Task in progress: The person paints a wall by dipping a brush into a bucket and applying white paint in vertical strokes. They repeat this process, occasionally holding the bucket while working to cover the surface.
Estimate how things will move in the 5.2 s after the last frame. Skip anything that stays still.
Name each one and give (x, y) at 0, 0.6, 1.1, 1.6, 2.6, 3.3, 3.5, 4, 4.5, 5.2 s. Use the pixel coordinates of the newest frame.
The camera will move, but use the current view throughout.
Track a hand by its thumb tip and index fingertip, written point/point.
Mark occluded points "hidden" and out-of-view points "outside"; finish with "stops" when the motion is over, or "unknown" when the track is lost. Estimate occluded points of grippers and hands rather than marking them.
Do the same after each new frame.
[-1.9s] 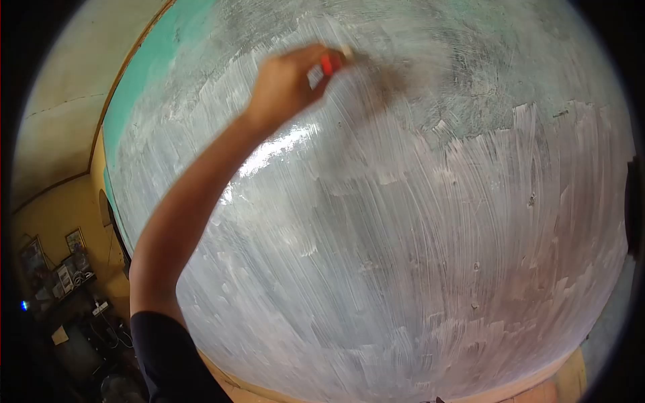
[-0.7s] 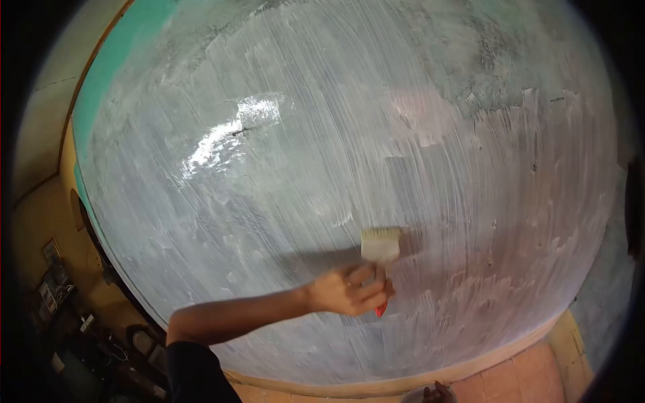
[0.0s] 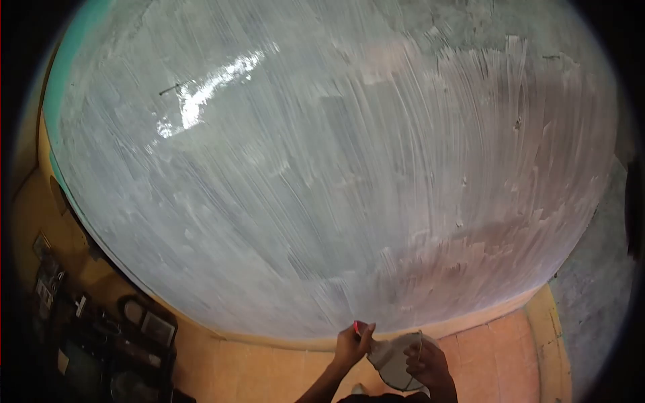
paintbrush with red-tipped handle: (369, 342) (446, 329) (462, 303) (469, 297) (464, 292) (469, 282) (465, 282) (474, 287) outside (465, 18)
small paint bucket with yellow handle: (403, 363) (485, 335) (487, 316) (493, 308) (492, 301) (489, 299) (486, 297) (489, 299) (500, 302) (502, 306)
left hand: (373, 325)/(369, 335) (442, 316)/(436, 323) (459, 295)/(454, 297) (479, 283)/(470, 293) (470, 284)/(464, 288) (474, 282)/(468, 282) (469, 283)/(465, 282) (473, 296)/(472, 285) outside (467, 39)/(473, 24)
right hand: (426, 344)/(416, 346) (487, 311)/(477, 316) (498, 288)/(490, 294) (506, 267)/(498, 275) (503, 256)/(498, 266) (503, 252)/(497, 262) (501, 251)/(496, 261) (502, 246)/(499, 257) (515, 249)/(511, 261) (519, 259)/(513, 269)

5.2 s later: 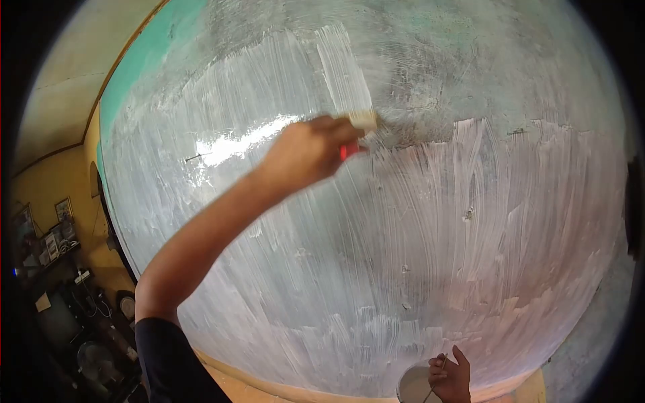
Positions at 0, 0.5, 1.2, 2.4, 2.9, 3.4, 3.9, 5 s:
paintbrush with red-tipped handle: (354, 134) (296, 15) (284, 9) (368, 213) (265, 26) (354, 225) (319, 6) (406, 166)
small paint bucket with yellow handle: (423, 388) (415, 385) (413, 383) (416, 390) (419, 388) (415, 388) (421, 385) (437, 379)
left hand: (357, 152)/(359, 138) (295, 12)/(298, 9) (279, 1)/(277, 2) (369, 231)/(369, 218) (256, 26)/(262, 19) (350, 238)/(353, 229) (318, 3)/outside (407, 174)/(408, 164)

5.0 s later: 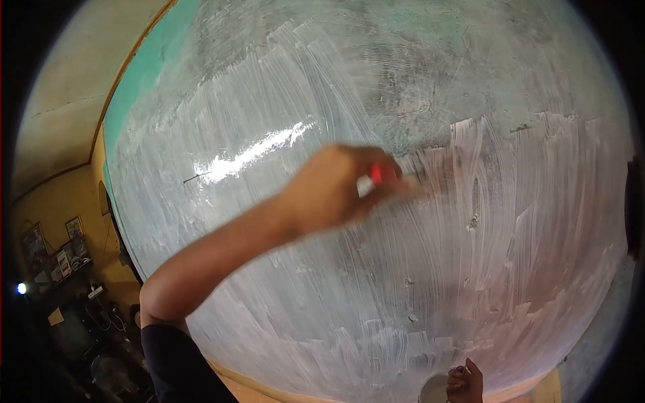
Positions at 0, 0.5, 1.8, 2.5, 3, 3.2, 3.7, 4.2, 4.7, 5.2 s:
paintbrush with red-tipped handle: (392, 182) (270, 6) (372, 393) (412, 390) (444, 384) (449, 386) (449, 388) (448, 383) (439, 371) (438, 376)
small paint bucket with yellow handle: (442, 392) (437, 386) outside outside (461, 394) (466, 394) (470, 396) (469, 390) (464, 389) (462, 388)
left hand: (393, 191)/(394, 180) outside (364, 375)/(372, 388) (413, 386)/(407, 388) (447, 374)/(447, 370) (455, 378)/(453, 375) (455, 383)/(455, 379) (453, 381)/(453, 374) (445, 370)/(444, 370) (434, 381)/(437, 377)
right hand: (470, 359)/(461, 368) (467, 359)/(459, 367) (420, 401)/outside (464, 377)/(454, 383) (483, 357)/(472, 371) (484, 356)/(475, 371) (487, 359)/(473, 372) (486, 353)/(476, 366) (483, 350)/(474, 363) (487, 345)/(478, 359)

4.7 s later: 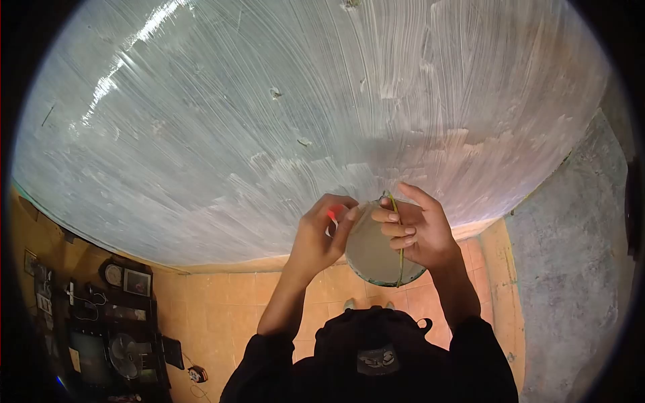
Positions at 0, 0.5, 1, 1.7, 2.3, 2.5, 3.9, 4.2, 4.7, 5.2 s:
paintbrush with red-tipped handle: (345, 214) (345, 221) (199, 96) hidden hidden hidden hidden hidden hidden hidden
small paint bucket with yellow handle: (386, 244) (383, 241) (385, 241) (398, 256) (387, 249) hidden (388, 252) (387, 257) (396, 259) (399, 258)
left hand: (353, 213)/(353, 213) (342, 229)/(344, 222) (189, 123)/(185, 107) unknown
right hand: (404, 183)/(393, 204) (408, 176)/(396, 197) (417, 175)/(401, 196) (432, 213)/(416, 226) (409, 246)/(409, 258) (410, 248)/(405, 256) (420, 239)/(409, 255) (423, 244)/(416, 263) (427, 245)/(421, 261) (430, 251)/(424, 269)

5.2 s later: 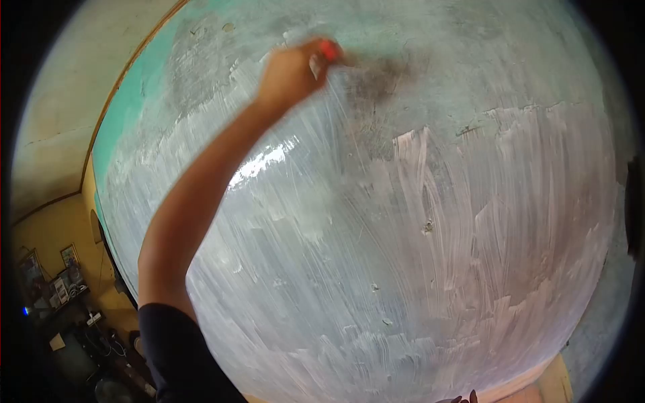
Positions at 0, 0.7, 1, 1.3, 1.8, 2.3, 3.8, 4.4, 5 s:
paintbrush with red-tipped handle: (341, 56) (242, 24) (334, 182) (367, 179) (379, 92) (329, 19) (413, 210) (408, 393) (421, 381)
small paint bucket with yellow handle: (450, 401) outside outside outside (468, 397) (490, 385) hidden outside (450, 388)
left hand: (321, 58)/(332, 51) (241, 20)/(242, 14) (322, 203)/(332, 197) (358, 184)/(369, 172) (364, 111)/(382, 102) (323, 11)/(328, 5) (411, 262)/(421, 257) (399, 377)/(396, 389) (412, 368)/(414, 377)
right hand: (476, 394)/outside (483, 394)/outside (471, 398)/outside (470, 402)/outside (483, 391)/(478, 402) (505, 380)/(501, 388) (492, 386)/(476, 392) (460, 394)/(453, 401) (463, 364)/(447, 374)

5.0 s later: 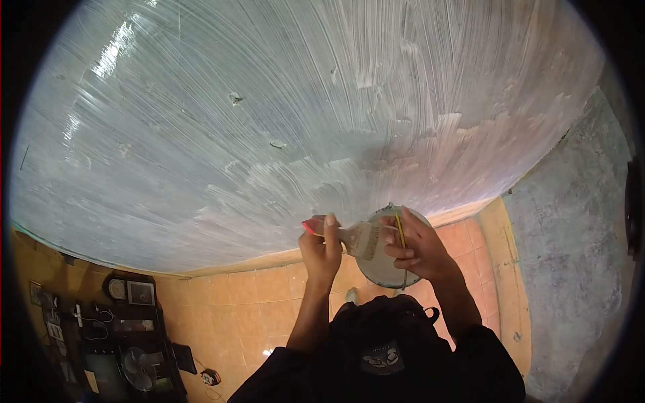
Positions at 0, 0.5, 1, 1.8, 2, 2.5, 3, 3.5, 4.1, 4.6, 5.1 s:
paintbrush with red-tipped handle: (348, 236) (365, 230) (365, 228) (372, 215) (371, 217) (360, 227) hidden hidden hidden hidden hidden
small paint bucket with yellow handle: (392, 248) (392, 238) (395, 236) (400, 232) (401, 230) (400, 238) (427, 224) (420, 240) (431, 236) stops
left hand: (329, 217)/(336, 229) (367, 212)/(360, 222) (368, 210)/(360, 219) (374, 216)/(369, 217) (377, 219)/(370, 219) (364, 239)/(363, 225) unknown
right hand: (405, 210)/(384, 224) (408, 188)/(385, 208) (407, 183)/(386, 202) (427, 172)/(405, 187) (432, 172)/(409, 186) (426, 167)/(409, 183) (453, 155)/(443, 170) (447, 178)/(438, 195) (456, 184)/(442, 197) (459, 193)/(446, 203) (457, 194)/(445, 203)

